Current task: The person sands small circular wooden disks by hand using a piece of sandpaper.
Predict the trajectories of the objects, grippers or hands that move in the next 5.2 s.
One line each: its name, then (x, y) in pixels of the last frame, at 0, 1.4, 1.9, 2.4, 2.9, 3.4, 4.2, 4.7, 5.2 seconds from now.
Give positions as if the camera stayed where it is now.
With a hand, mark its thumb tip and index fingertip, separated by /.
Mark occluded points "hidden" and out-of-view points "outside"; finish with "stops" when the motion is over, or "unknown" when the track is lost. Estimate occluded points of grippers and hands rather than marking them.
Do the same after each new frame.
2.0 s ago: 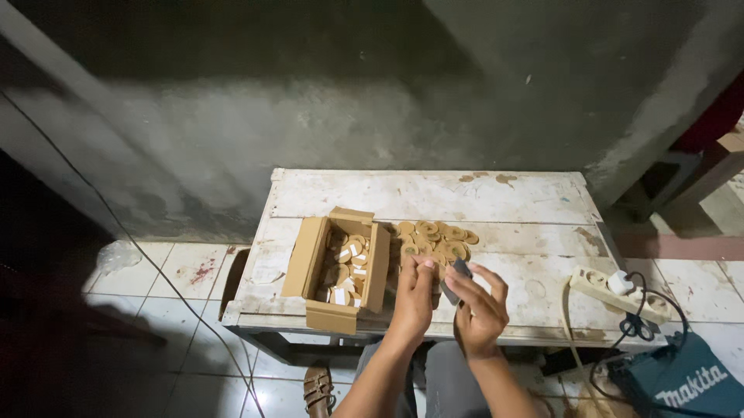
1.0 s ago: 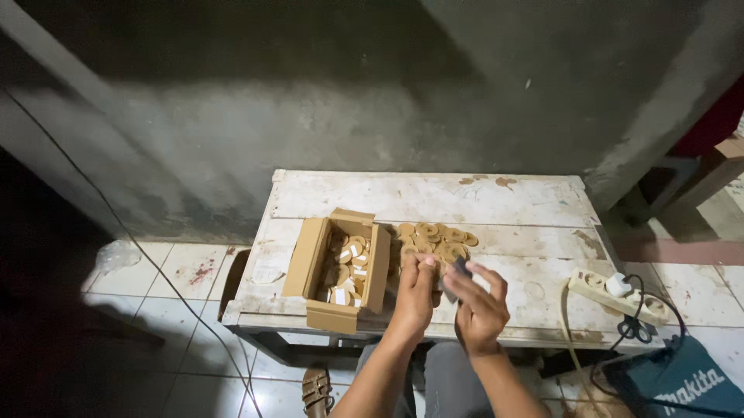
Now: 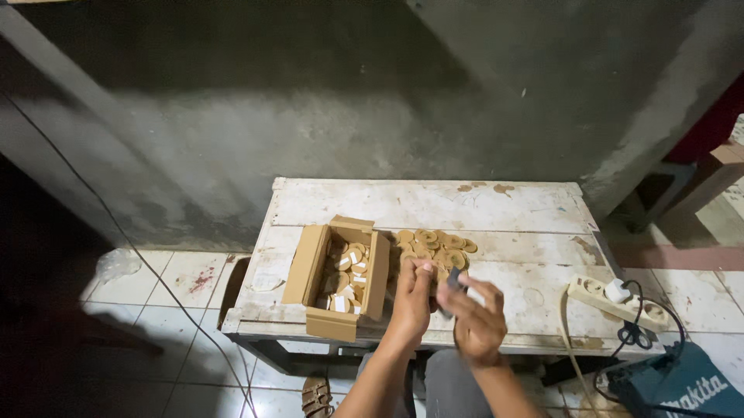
dark gray sandpaper piece: (452, 288) (442, 286) (436, 286) (434, 288) (434, 287) (433, 290) (438, 290) stops
left hand: (426, 263)/(431, 273) (425, 266)/(429, 277) (420, 268)/(424, 279) (409, 269)/(417, 277) (417, 272)/(425, 280) (411, 272)/(418, 282) (424, 274)/(432, 282) (433, 284)/(429, 281) (422, 278)/(423, 284)
right hand: (449, 305)/(443, 297) (454, 290)/(440, 274) (446, 291)/(436, 274) (440, 297)/(434, 280) (438, 294)/(434, 277) (441, 297)/(433, 282) (445, 297)/(439, 282) (450, 307)/(448, 298) (444, 303)/(435, 291)

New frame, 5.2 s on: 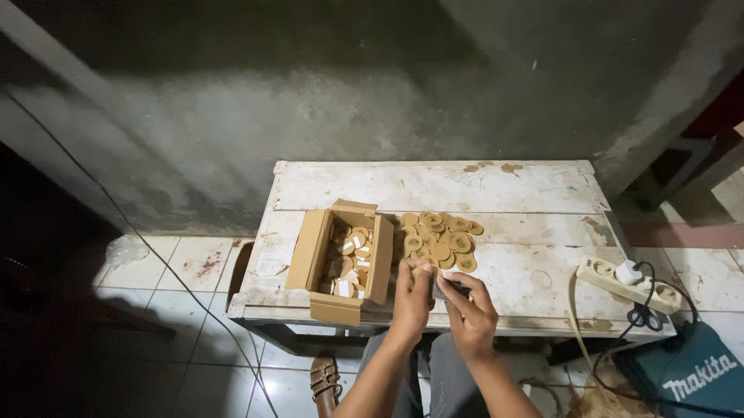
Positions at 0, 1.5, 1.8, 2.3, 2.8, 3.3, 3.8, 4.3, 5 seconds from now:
dark gray sandpaper piece: (443, 282) (443, 288) (446, 293) (440, 299) (444, 269) (434, 286) (441, 285) (447, 277) (436, 283)
small round wooden disk: (429, 272) (429, 282) (430, 288) (423, 286) (430, 274) (422, 272) (424, 272) (428, 270) (426, 265)
left hand: (426, 265)/(427, 270) (430, 281)/(433, 288) (434, 285)/(433, 272) (415, 270)/(418, 260) (427, 264)/(431, 277) (416, 264)/(423, 271) (416, 266)/(423, 277) (421, 262)/(425, 274) (422, 254)/(427, 267)
right hand: (448, 291)/(439, 278) (453, 297)/(442, 277) (448, 301)/(440, 281) (448, 306)/(440, 297) (449, 283)/(437, 262) (446, 305)/(430, 288) (455, 298)/(439, 285) (458, 290)/(446, 277) (452, 296)/(436, 285)

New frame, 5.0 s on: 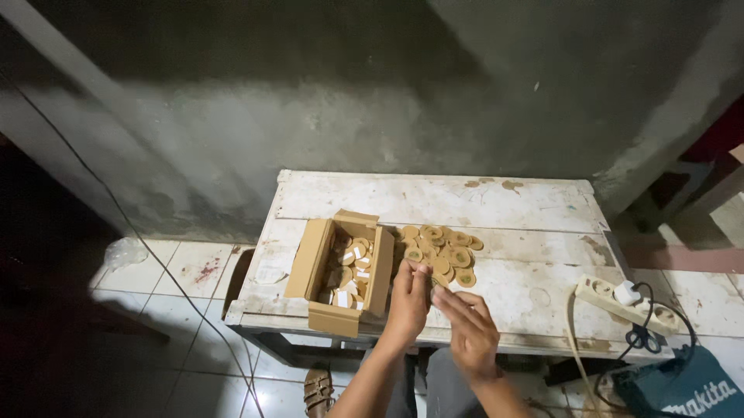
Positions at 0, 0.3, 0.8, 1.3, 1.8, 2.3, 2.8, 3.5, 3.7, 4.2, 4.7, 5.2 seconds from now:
left hand: (423, 265)/(427, 278) (421, 262)/(428, 274) (431, 270)/(430, 283) (425, 267)/(428, 280) (429, 275)/(436, 271) (413, 268)/(423, 264) (416, 276)/(426, 270) (413, 280)/(423, 271) (413, 280)/(421, 271) (417, 276)/(421, 271) (422, 277)/(427, 268) (427, 275)/(422, 281)
right hand: (451, 308)/(436, 296) (448, 310)/(432, 297) (458, 298)/(442, 285) (458, 303)/(443, 288) (459, 298)/(445, 281) (447, 311)/(436, 294) (449, 305)/(435, 289) (434, 314)/(428, 299) (448, 303)/(433, 288) (447, 298)/(435, 283) (442, 300)/(434, 285) (437, 295)/(434, 278)

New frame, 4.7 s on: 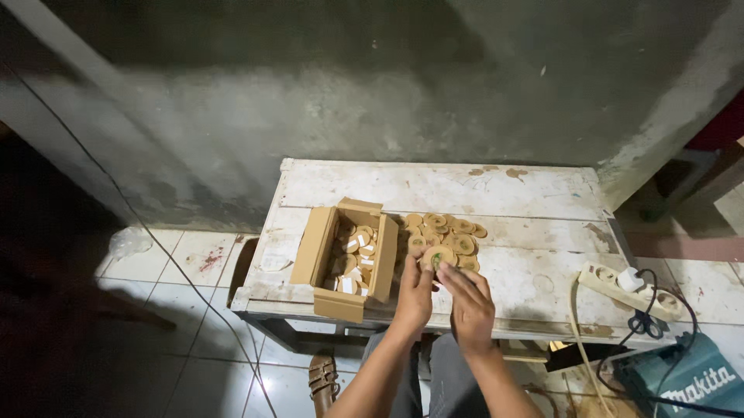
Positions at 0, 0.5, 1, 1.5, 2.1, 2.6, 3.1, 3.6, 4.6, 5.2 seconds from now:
dark gray sandpaper piece: (443, 275) (444, 267) (442, 263) (445, 263) (450, 272) (474, 278) (481, 279) (477, 282) (486, 284) (501, 283)
small round wooden disk: (438, 259) (433, 262) (430, 256) (431, 262) (434, 263) (415, 282) (410, 278) (405, 271) stops
small round wooden disk: hidden hidden hidden hidden hidden hidden hidden hidden (351, 261) (366, 249)
left hand: (428, 264)/(433, 255) (433, 262)/(428, 268) (434, 250)/(430, 259) (432, 257)/(425, 266) (432, 256)/(425, 268) (415, 278)/(412, 284) (419, 273)/(416, 283) (356, 251)/(351, 242) (352, 266)/(350, 262) (372, 249)/(374, 244)
right hand: (448, 286)/(440, 272) (444, 282)/(440, 265) (451, 276)/(436, 266) (448, 276)/(441, 263) (451, 279)/(449, 270) (485, 291)/(476, 274) (492, 287)/(482, 274) (487, 287)/(477, 275) (496, 287)/(485, 277) (512, 287)/(506, 278)

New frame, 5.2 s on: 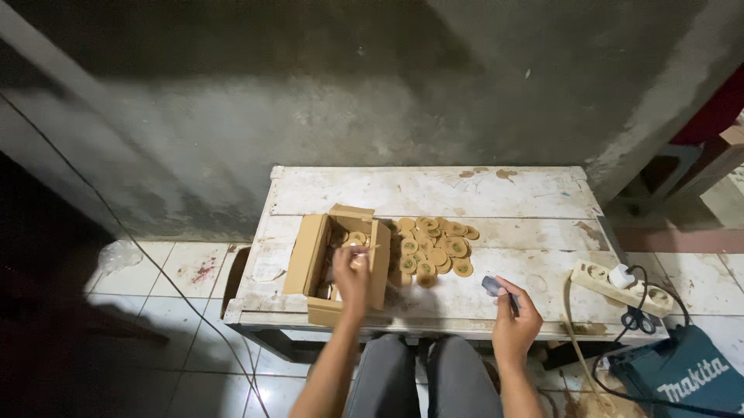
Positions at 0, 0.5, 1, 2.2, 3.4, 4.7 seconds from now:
dark gray sandpaper piece: (494, 287) (468, 277) (462, 286) (457, 288) (452, 275) (455, 285)
small round wooden disk: (358, 257) (436, 273) (448, 280) (439, 276) (433, 268) (438, 274)
left hand: (364, 257)/(366, 251) (425, 285)/(433, 282) (449, 292)/(441, 266) (449, 291)/(437, 259) (444, 280)/(430, 249) (447, 289)/(435, 253)
right hand: (505, 290)/(499, 281) (476, 283)/(467, 267) (462, 293)/(459, 284) (460, 296)/(455, 286) (451, 293)/(447, 277) (456, 300)/(448, 288)

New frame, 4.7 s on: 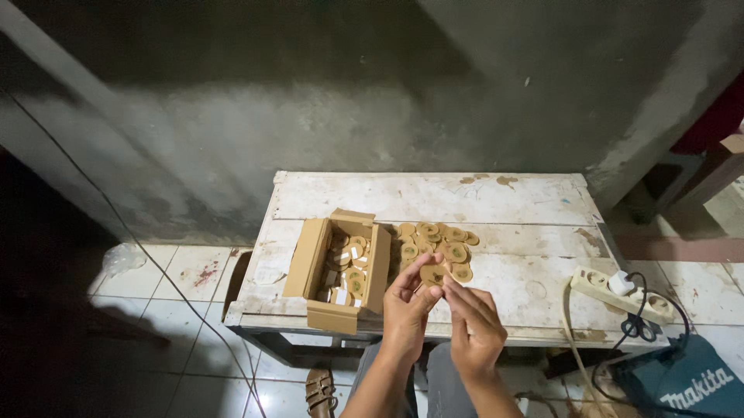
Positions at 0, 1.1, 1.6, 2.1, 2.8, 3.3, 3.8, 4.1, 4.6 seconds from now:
dark gray sandpaper piece: (450, 286) (453, 280) (459, 283) (441, 286) (434, 287) (439, 283) (448, 273) (442, 281) (446, 276)
left hand: (442, 289)/(431, 255) (436, 283)/(432, 259) (441, 287)/(446, 264) (424, 275)/(423, 297) (420, 272)/(420, 294) (424, 271)/(423, 292) (421, 266)/(416, 285) (422, 265)/(414, 284) (430, 269)/(419, 286)
right hand: (451, 301)/(443, 289) (458, 292)/(448, 278) (461, 290)/(455, 283) (442, 302)/(442, 290) (438, 300)/(430, 289) (443, 293)/(439, 285) (449, 286)/(443, 276) (444, 293)/(439, 284) (453, 283)/(447, 275)

